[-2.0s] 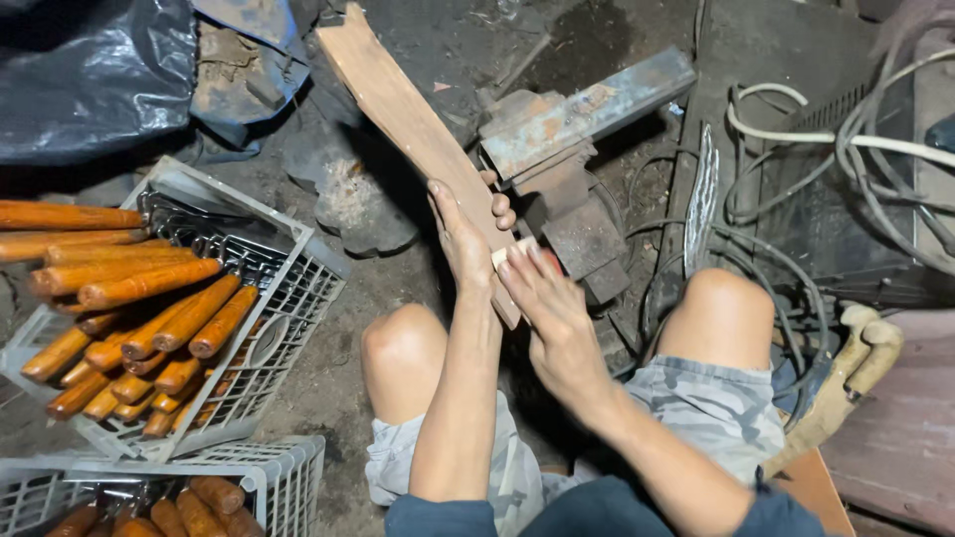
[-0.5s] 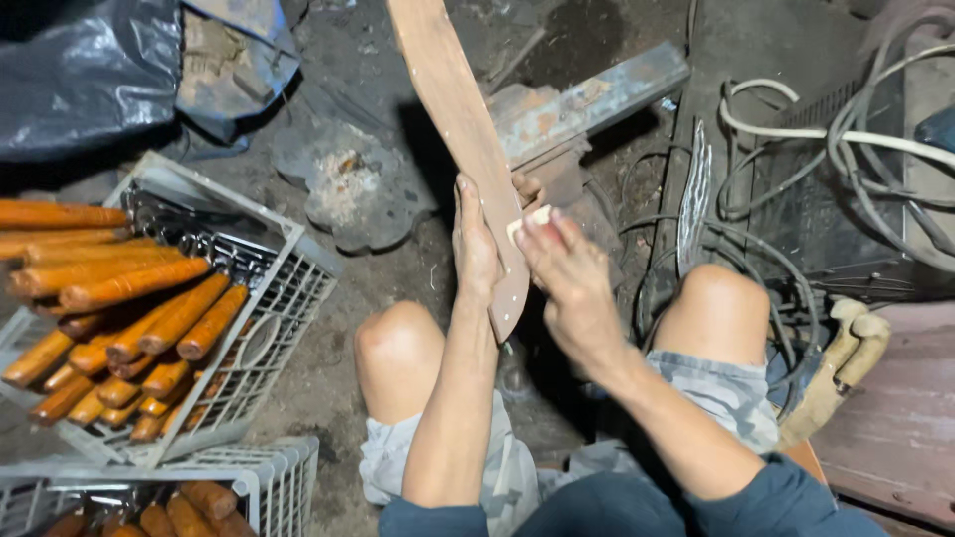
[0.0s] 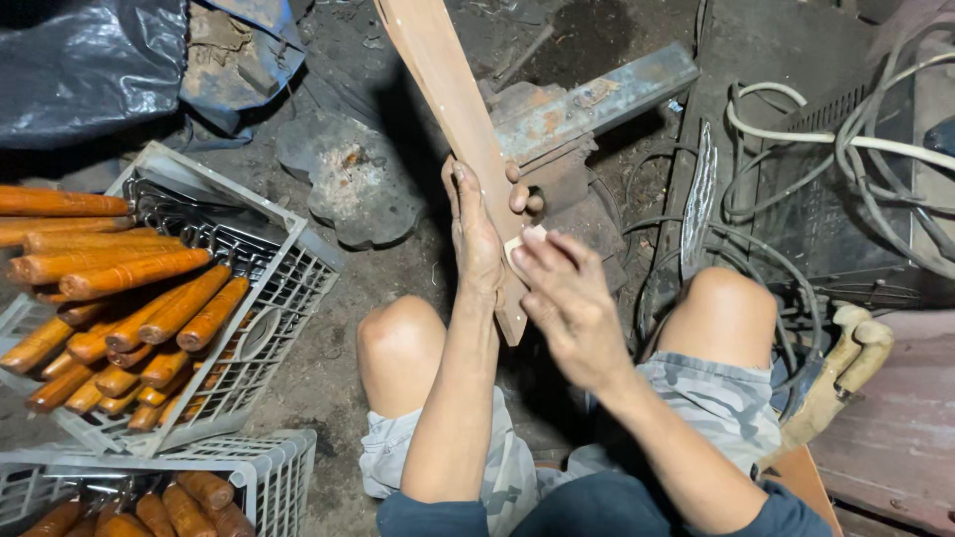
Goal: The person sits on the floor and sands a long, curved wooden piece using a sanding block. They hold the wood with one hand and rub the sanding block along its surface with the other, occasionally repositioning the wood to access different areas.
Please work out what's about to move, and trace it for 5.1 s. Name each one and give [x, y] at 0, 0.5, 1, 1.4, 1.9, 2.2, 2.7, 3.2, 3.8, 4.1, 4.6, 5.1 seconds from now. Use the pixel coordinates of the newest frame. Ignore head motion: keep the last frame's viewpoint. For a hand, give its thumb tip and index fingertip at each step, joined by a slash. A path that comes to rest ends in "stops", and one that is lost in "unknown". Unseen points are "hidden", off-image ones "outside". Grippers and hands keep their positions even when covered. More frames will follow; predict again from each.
long curved wooden sheath: [466, 127] [455, 130] [454, 133] [461, 129] [460, 131] [466, 130] [470, 140] [379, 137] [391, 132] [399, 125] [472, 168] [467, 182]
red and cream sanding block: [534, 251] [525, 284] [531, 321] [531, 269] [526, 316] [520, 308] [558, 265] [515, 292] [519, 272] [526, 285] [521, 351] [502, 307]
left hand: [453, 170]/[483, 158] [440, 173]/[480, 166] [437, 168]/[473, 156] [445, 182]/[481, 168] [435, 166]/[486, 134] [441, 166]/[490, 134] [444, 164]/[500, 130] [414, 173]/[407, 143] [436, 173]/[429, 155] [445, 162]/[432, 145] [456, 155]/[489, 148] [465, 176]/[488, 178]
right hand: [531, 311]/[524, 267] [517, 334]/[501, 297] [518, 337]/[506, 296] [523, 334]/[511, 298] [515, 344]/[503, 300] [535, 304]/[524, 266] [555, 296]/[563, 244] [516, 328]/[521, 273] [519, 312]/[526, 260] [531, 332]/[533, 277] [532, 384]/[523, 354] [511, 323]/[492, 278]

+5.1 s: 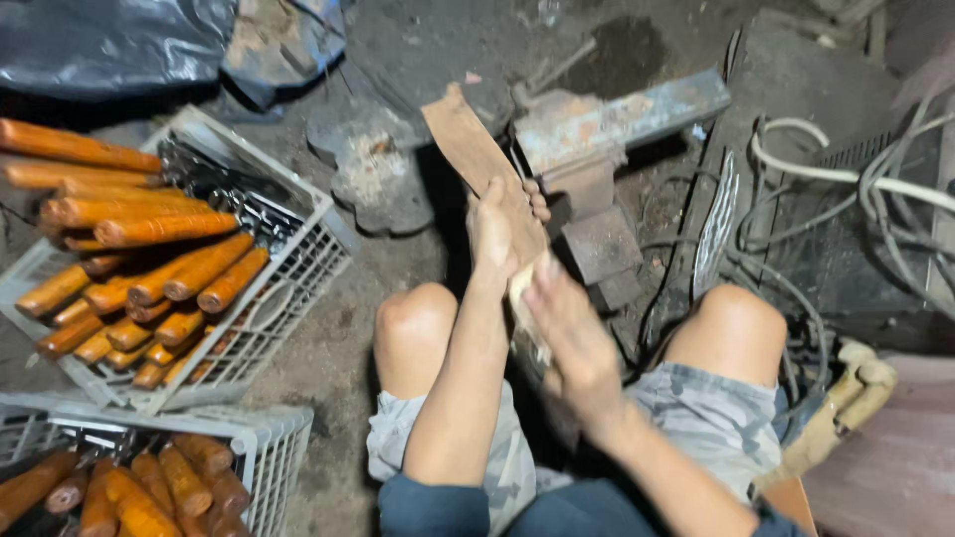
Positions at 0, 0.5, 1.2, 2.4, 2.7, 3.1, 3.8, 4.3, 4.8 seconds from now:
long curved wooden sheath: [495, 176] [454, 154] [487, 144] [503, 81] [484, 100] [505, 115] [527, 141] [529, 146] [495, 125]
red and cream sanding block: [530, 298] [538, 321] [537, 289] [597, 296] [548, 314] [571, 284] [589, 290] [587, 215] [578, 223]
left hand: [494, 170]/[516, 175] [476, 159]/[450, 161] [518, 185]/[468, 132] [467, 158]/[561, 138] [438, 152]/[534, 147] [469, 156]/[541, 162] [490, 170]/[556, 182] [495, 184]/[549, 175] [492, 195]/[535, 150]
right hand: [536, 316]/[526, 268] [568, 337]/[542, 275] [557, 330]/[538, 272] [612, 321]/[606, 268] [556, 329]/[554, 273] [550, 308]/[550, 251] [556, 296]/[562, 241] [557, 274]/[565, 218] [559, 260]/[579, 207]

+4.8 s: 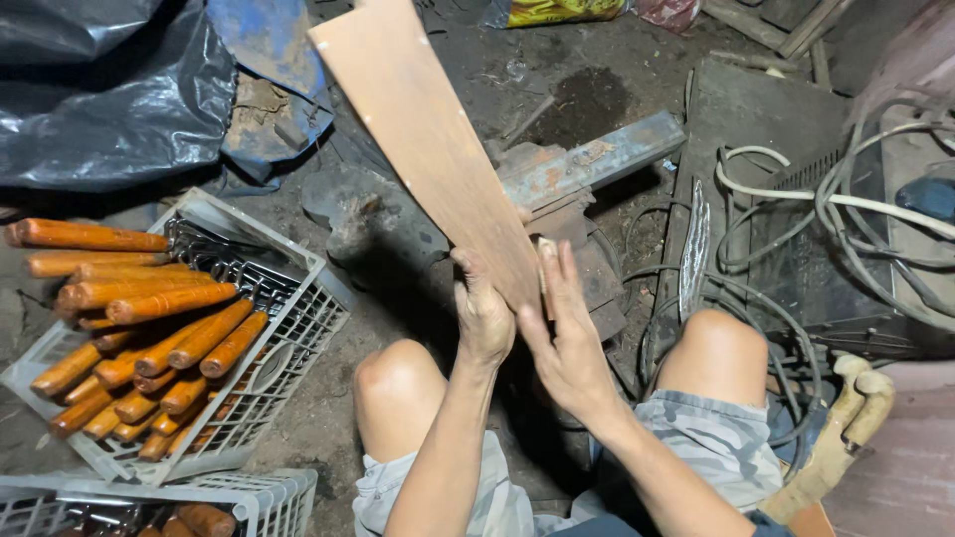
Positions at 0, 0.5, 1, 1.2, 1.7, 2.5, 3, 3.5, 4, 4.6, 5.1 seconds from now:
long curved wooden sheath: [455, 186] [498, 278] [492, 279] [490, 283] [494, 277] [498, 278] [492, 283] [500, 277] [500, 283] [503, 279] [502, 266]
red and cream sanding block: [546, 265] [572, 128] [523, 261] [516, 260] [547, 194] [552, 179] [518, 232] [529, 219] [517, 259] [534, 194] [494, 288]
left hand: [456, 250]/[498, 203] [354, 307]/[460, 282] [438, 318]/[472, 299] [433, 313]/[472, 296] [435, 318]/[469, 303] [430, 334]/[460, 314] [436, 336]/[468, 316] [438, 328]/[471, 307] [442, 320]/[474, 300] [445, 332]/[472, 314] [440, 322]/[476, 308]
right hand: [532, 301]/[545, 251] [586, 151]/[569, 114] [537, 303]/[521, 273] [529, 281]/[504, 259] [557, 226]/[531, 202] [564, 218]/[539, 189] [543, 261]/[499, 246] [540, 273]/[516, 249] [531, 276]/[506, 256] [540, 233]/[511, 205] [529, 301]/[480, 290]

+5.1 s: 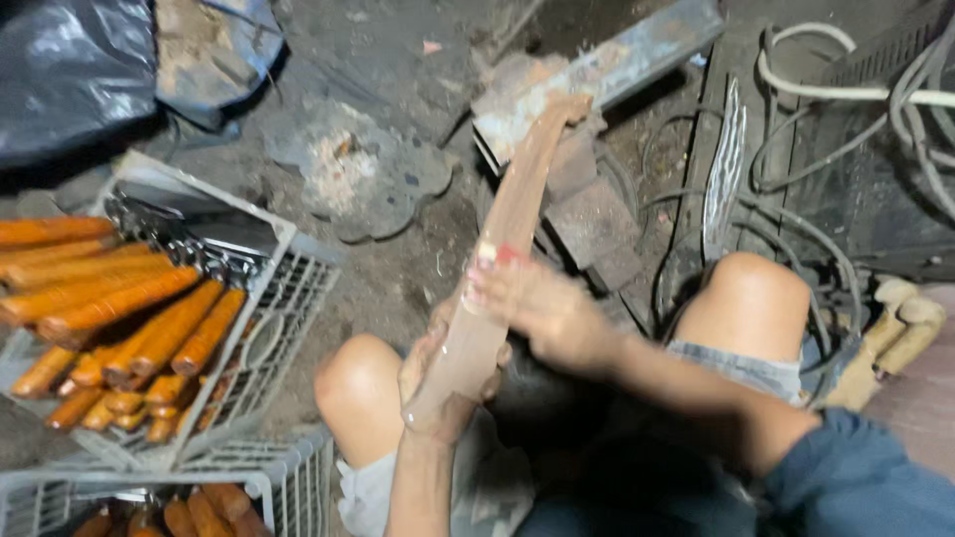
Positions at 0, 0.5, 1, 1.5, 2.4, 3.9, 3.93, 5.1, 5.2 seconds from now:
long curved wooden sheath: [500, 246] [493, 263] [505, 260] [533, 255] [517, 267] [527, 252] stops
red and cream sanding block: [491, 272] [523, 184] [536, 210] [495, 349] [544, 219] [471, 375] [468, 389] [491, 353] [488, 367]
left hand: [429, 319]/[471, 295] [431, 319]/[468, 289] [446, 293]/[494, 281] [469, 306]/[489, 293] [469, 306]/[497, 289] [467, 296]/[512, 298] [470, 301]/[513, 302] [476, 292]/[498, 291] [471, 297]/[492, 294]
right hand: [533, 284]/[474, 276] [539, 241]/[503, 205] [565, 271]/[525, 244] [551, 299]/[508, 274] [559, 287]/[515, 255] [500, 405]/[451, 378] [501, 399]/[455, 372] [523, 399]/[471, 368] [519, 397]/[470, 377]

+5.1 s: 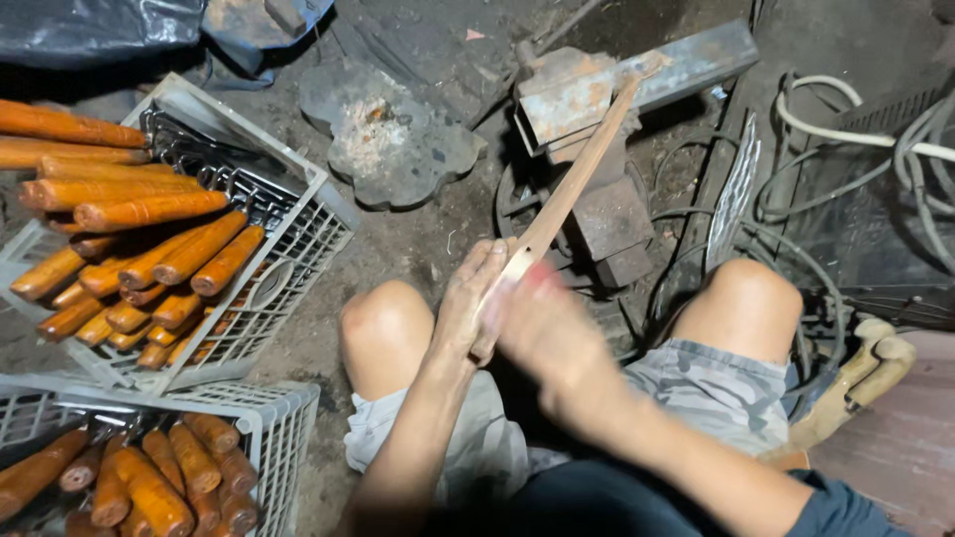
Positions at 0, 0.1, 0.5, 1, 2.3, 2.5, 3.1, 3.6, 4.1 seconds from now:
long curved wooden sheath: [555, 212] [551, 214] [548, 202] [558, 203] [555, 211] [562, 197] [559, 210] [552, 200] [566, 189]
red and cream sanding block: [519, 283] [514, 298] [562, 219] [584, 166] [565, 128] [623, 57] [614, 86] [618, 50] [601, 51]
left hand: [501, 238]/[520, 241] [494, 244]/[513, 245] [495, 243]/[514, 238] [503, 240]/[525, 234] [539, 281]/[541, 253] [543, 318]/[535, 266] [553, 291]/[526, 265] [530, 281]/[514, 270] [542, 287]/[530, 264]
right hand: [543, 332]/[500, 293] [538, 331]/[497, 303] [571, 292]/[532, 261] [608, 232]/[576, 173] [597, 154]/[555, 120] [619, 85]/[601, 63] [627, 86]/[608, 53] [624, 95]/[615, 49] [627, 114]/[600, 56]

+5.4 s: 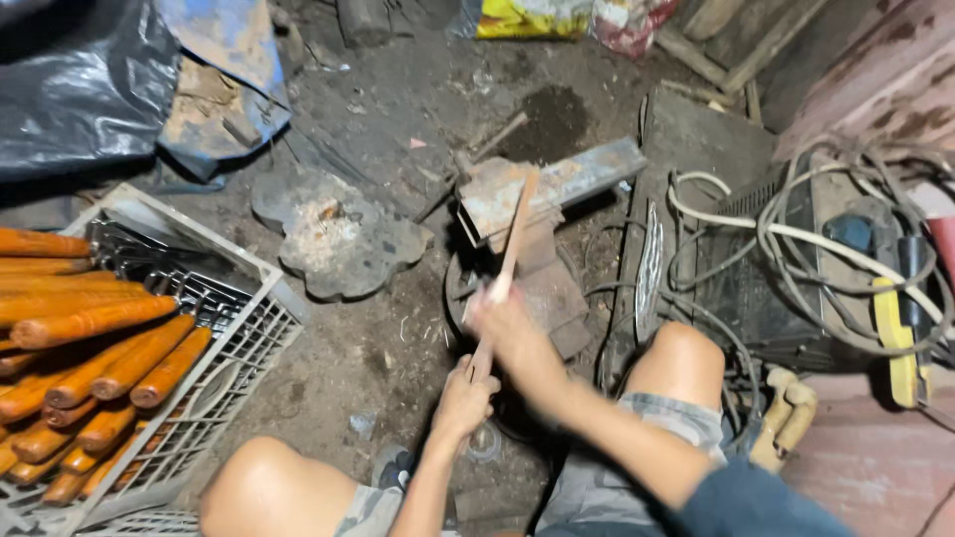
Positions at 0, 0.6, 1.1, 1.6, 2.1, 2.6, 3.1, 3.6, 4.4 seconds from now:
long curved wooden sheath: [504, 280] [487, 303] [498, 287] [502, 259] [361, 213] [295, 236] [361, 303] [397, 328] [378, 347]
red and cream sanding block: [492, 303] [527, 239] [502, 312] [521, 260] [520, 329] [502, 324] [572, 289] [543, 312] [534, 322]
left hand: [490, 380]/[468, 352] [478, 384]/[433, 328] [487, 378]/[438, 321] [523, 288]/[533, 279] [476, 259]/[476, 226] [460, 284]/[463, 245] [486, 283]/[454, 240] [505, 300]/[496, 260] [503, 306]/[491, 271]
right hand: [498, 285]/[497, 263] [528, 280]/[506, 248] [513, 305]/[507, 271] [536, 284]/[535, 245] [548, 332]/[523, 271] [536, 348]/[503, 276] [590, 327]/[575, 259] [541, 340]/[538, 298] [531, 328]/[526, 287]

